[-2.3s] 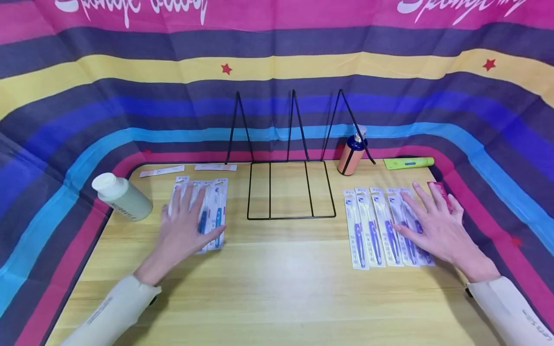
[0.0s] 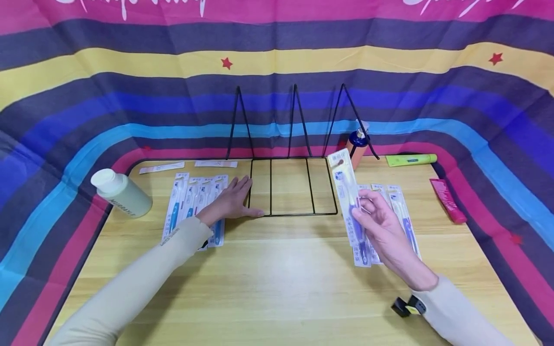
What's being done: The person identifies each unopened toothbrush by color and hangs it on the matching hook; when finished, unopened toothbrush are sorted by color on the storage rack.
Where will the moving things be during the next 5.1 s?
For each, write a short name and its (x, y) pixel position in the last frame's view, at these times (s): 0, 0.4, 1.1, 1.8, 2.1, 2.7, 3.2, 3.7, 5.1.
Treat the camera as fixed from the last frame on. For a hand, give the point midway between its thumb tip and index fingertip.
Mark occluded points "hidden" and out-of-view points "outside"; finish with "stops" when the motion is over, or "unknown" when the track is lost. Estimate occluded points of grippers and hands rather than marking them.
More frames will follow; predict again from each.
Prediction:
packaged purple toothbrush: (350, 198) (324, 176) (304, 151) (300, 124) (301, 122) (296, 117) stops
packaged purple toothbrush: (404, 222) (404, 222) (404, 222) (404, 222) (404, 222) (404, 222) (404, 222) (406, 226) (358, 207)
right hand: (357, 203) (333, 188) (309, 162) (298, 134) (300, 133) (352, 151) (408, 192) (415, 224) (360, 212)

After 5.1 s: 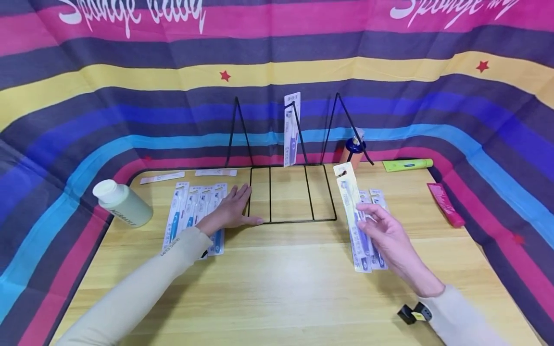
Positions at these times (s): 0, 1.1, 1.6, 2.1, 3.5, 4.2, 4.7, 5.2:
packaged purple toothbrush: (354, 210) (301, 169) (294, 140) (290, 133) stops
packaged purple toothbrush: (380, 203) (380, 203) (380, 203) (380, 203) (390, 231) (373, 228) (338, 197) (307, 183)
right hand: (358, 216) (303, 183) (291, 151) (307, 151) (398, 233) (380, 231) (343, 210) (315, 196)

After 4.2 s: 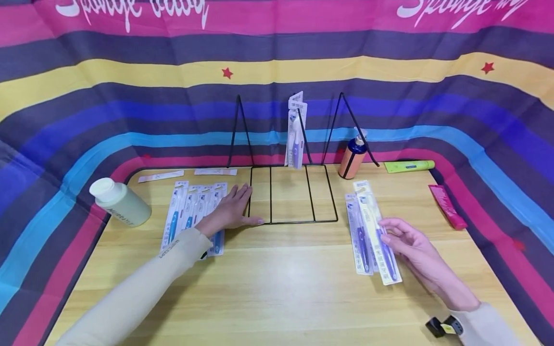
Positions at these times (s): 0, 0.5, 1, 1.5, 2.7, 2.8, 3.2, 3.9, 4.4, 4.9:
packaged purple toothbrush: (377, 232) (343, 200) (311, 186) (302, 156) (295, 145) stops
packaged purple toothbrush: (370, 243) (370, 243) (370, 243) (370, 243) (370, 243) (370, 243) (373, 232) (377, 234) (377, 217) (346, 210)
right hand: (382, 234) (346, 213) (317, 198) (303, 166) (365, 193) (371, 201) (377, 227) (380, 232) (378, 219) (350, 215)

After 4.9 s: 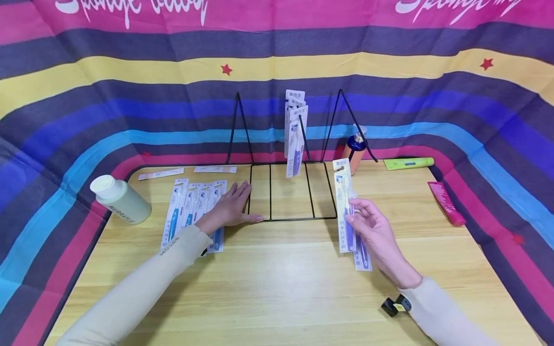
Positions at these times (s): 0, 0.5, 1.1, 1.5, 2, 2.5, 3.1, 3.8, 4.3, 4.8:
packaged purple toothbrush: (345, 206) (327, 182) (303, 162) (298, 150) stops
packaged purple toothbrush: (362, 249) (362, 249) (362, 249) (362, 249) (362, 249) (357, 231) (358, 234) (358, 236) (352, 223) (332, 190)
right hand: (349, 211) (330, 196) (307, 175) (306, 166) (338, 178) (361, 218) (363, 238) (361, 241) (352, 226) (334, 210)

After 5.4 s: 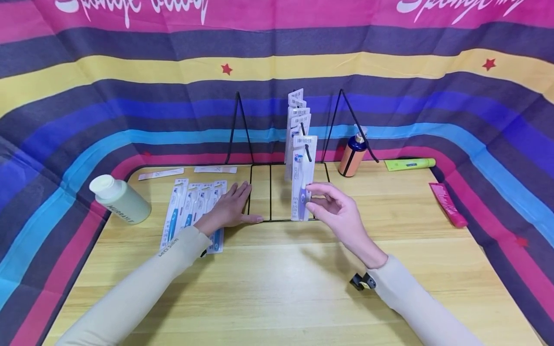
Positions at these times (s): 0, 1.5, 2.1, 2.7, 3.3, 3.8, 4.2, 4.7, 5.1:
packaged purple toothbrush: (303, 178) (301, 159) stops
packaged blue toothbrush: (175, 213) (175, 213) (177, 212) (172, 215) (167, 211) (185, 199) (198, 193) (218, 194) (228, 188)
left hand: (254, 202) (249, 204) (183, 207) (167, 214) (160, 210) (177, 203) (190, 202) (209, 211) (220, 202)
right hand: (307, 198) (327, 198) (328, 199) unknown

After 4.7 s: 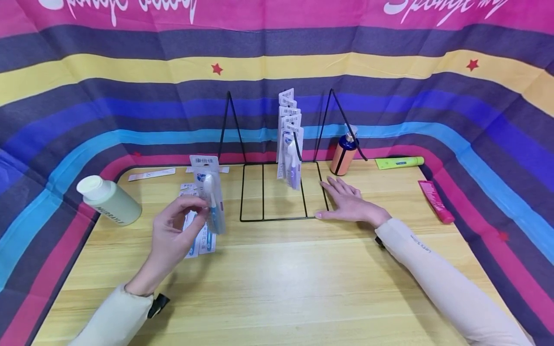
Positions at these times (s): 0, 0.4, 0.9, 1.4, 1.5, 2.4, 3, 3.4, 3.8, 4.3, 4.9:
packaged blue toothbrush: (209, 194) (220, 187) (226, 161) (231, 133) (231, 131) (232, 127) stops
packaged blue toothbrush: (186, 191) (186, 191) (186, 191) (186, 191) (186, 191) (186, 191) (179, 222) (180, 222) (179, 221) (168, 208) (181, 189)
left hand: (200, 211) (211, 202) (222, 173) (227, 144) (228, 142) (183, 174) (173, 214) (171, 218) (172, 217) (156, 206) (170, 194)

